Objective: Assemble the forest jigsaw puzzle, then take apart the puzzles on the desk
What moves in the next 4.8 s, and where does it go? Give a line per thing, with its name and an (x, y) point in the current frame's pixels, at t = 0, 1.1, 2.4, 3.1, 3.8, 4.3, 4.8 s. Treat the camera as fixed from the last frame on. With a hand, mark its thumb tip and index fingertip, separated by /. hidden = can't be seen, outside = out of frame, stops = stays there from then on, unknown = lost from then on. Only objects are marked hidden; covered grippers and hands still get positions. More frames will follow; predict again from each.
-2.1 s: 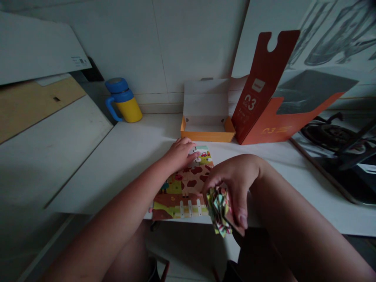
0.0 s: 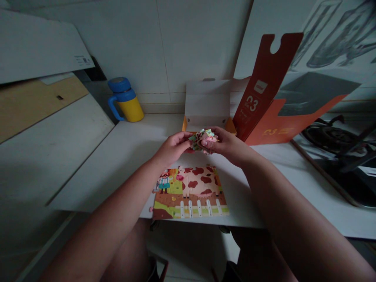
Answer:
stack of jigsaw pieces: (203, 140) (212, 247) (193, 224) (212, 166) (203, 157) (196, 147) (199, 170)
farm cow jigsaw puzzle: (189, 192) (189, 192) (186, 170) (185, 174) stops
left hand: (195, 142)/(197, 137) (182, 152)/(183, 154) (193, 166)/(192, 151) (196, 160)/(194, 159) (195, 149)/(197, 154) (189, 136)/(189, 142) (181, 152)/(178, 150)
right hand: (201, 144)/(202, 138) (264, 249)/(213, 250) (223, 257)/(192, 235) (218, 189)/(206, 170) (204, 169)/(203, 154) (195, 156)/(194, 151) (205, 184)/(199, 174)

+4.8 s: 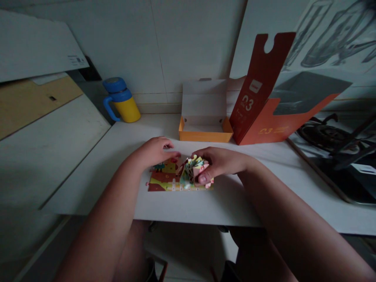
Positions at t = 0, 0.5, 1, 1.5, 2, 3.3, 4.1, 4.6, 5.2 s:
stack of jigsaw pieces: (196, 171) (194, 176) (197, 155) (195, 158) (194, 159) (193, 161) (186, 177) (186, 184) (193, 184)
farm cow jigsaw puzzle: (174, 175) (174, 175) (174, 175) (174, 175) (181, 179) (185, 183) (173, 184) (173, 177) (181, 177)
left hand: (178, 152)/(175, 151) (175, 163)/(173, 156) (185, 147)/(182, 148) (189, 152)/(181, 148) (159, 177)/(160, 159) (162, 186)/(162, 173) (163, 186)/(162, 168) (166, 162)/(165, 162) (163, 185)/(165, 171)
right hand: (201, 185)/(196, 175) (194, 189)/(193, 181) (190, 158)/(195, 155) (188, 163)/(191, 157) (188, 165)/(191, 158) (187, 166)/(190, 158) (186, 193)/(181, 175) (188, 199)/(176, 179) (197, 199)/(182, 180)

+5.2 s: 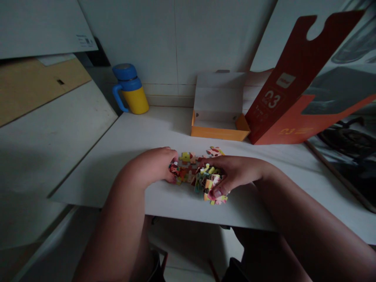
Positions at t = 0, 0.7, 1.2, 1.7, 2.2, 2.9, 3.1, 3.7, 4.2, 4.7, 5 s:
stack of jigsaw pieces: (210, 183) (210, 183) (210, 185) (214, 187) (220, 187) (233, 178) (237, 179) (215, 150) (210, 146) stops
left hand: (174, 181)/(176, 166) (172, 183)/(169, 169) (178, 180)/(175, 171) (184, 164)/(184, 154) (190, 163)/(185, 156) (192, 184)/(192, 169) (196, 178)/(195, 167) (201, 156)/(201, 147) (195, 149)/(202, 141) (203, 148)/(207, 136) (213, 145)/(212, 132)
right hand: (216, 199)/(196, 177) (218, 200)/(197, 177) (216, 200)/(200, 184) (224, 205)/(204, 186) (229, 204)/(206, 184) (240, 190)/(218, 178) (244, 191)/(222, 179) (217, 167)/(214, 145) (208, 160)/(212, 137) (203, 162)/(203, 138) (201, 162)/(201, 138)

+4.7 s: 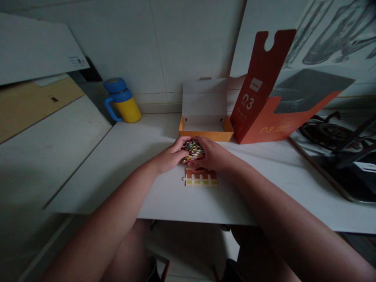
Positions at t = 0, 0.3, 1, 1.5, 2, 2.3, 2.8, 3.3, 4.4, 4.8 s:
stack of jigsaw pieces: (193, 150) (194, 149) (222, 132) (213, 142) (211, 186) (210, 193) (222, 199) (222, 198) (232, 193) (227, 195)
farm cow jigsaw puzzle: (200, 176) (200, 176) (202, 172) (196, 171) (187, 170) (187, 170) (195, 168) stops
left hand: (189, 151)/(193, 139) (195, 149)/(197, 136) (200, 195)/(201, 163) (191, 187)/(192, 157) (192, 166)/(194, 154) (190, 166)/(191, 157) (197, 157)/(195, 149) (198, 158)/(196, 150) (197, 183)/(202, 178) (201, 166)/(198, 161)
right hand: (190, 164)/(190, 142) (188, 164)/(187, 142) (212, 136)/(217, 131) (205, 147)/(206, 143) (223, 206)/(200, 189) (229, 217)/(203, 199) (245, 225)/(212, 205) (245, 223)/(209, 202) (271, 215)/(218, 197) (258, 218)/(214, 200)

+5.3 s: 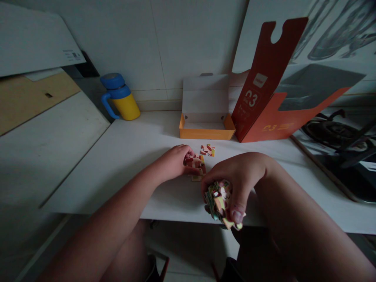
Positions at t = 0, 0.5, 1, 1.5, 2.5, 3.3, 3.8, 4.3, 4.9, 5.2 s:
stack of jigsaw pieces: (221, 203) (221, 204) (218, 205) (217, 206) (225, 160) (215, 153) (222, 147) (219, 150) (221, 167) (217, 165)
left hand: (199, 174)/(193, 157) (203, 163)/(197, 151) (203, 172)/(196, 155) (203, 163)/(197, 154) (202, 188)/(200, 170) (198, 186)/(200, 167) (208, 181)/(199, 165) (201, 170)/(199, 165) (191, 163)/(189, 160) (200, 169)/(193, 164)
right hand: (251, 228)/(212, 209) (252, 232)/(211, 210) (243, 233)/(210, 212) (241, 233)/(211, 213) (228, 174)/(219, 165) (214, 165)/(205, 154) (215, 156)/(216, 150) (213, 157)/(215, 151) (219, 180)/(215, 175) (218, 178)/(214, 171)

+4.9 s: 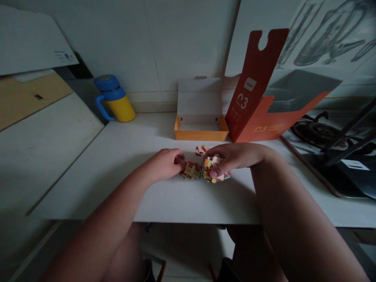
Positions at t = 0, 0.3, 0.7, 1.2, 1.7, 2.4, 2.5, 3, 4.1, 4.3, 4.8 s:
stack of jigsaw pieces: (214, 168) (211, 166) (215, 158) (213, 159) (215, 156) (204, 157) (204, 155) (189, 161) (209, 134) (201, 150) (190, 156)
farm cow jigsaw puzzle: (192, 170) (190, 172) (191, 170) (190, 170) (190, 171) (188, 169) (190, 175) hidden (189, 175) (184, 166) hidden
left hand: (186, 164)/(184, 162) (195, 170)/(188, 165) (197, 186)/(192, 167) (191, 183)/(189, 166) (191, 183)/(186, 169) (191, 178)/(185, 168) (190, 175)/(185, 166) (178, 161)/(181, 156) (189, 187)/(189, 170) (186, 173)/(186, 163) (177, 156)/(185, 150)
right hand: (213, 180)/(210, 175) (211, 179)/(208, 172) (212, 169)/(210, 166) (211, 168)/(209, 164) (211, 165)/(209, 162) (206, 168)/(196, 155) (207, 169)/(196, 152) (187, 180)/(180, 154) (200, 147)/(206, 128) (201, 168)/(196, 142) (188, 177)/(185, 143)

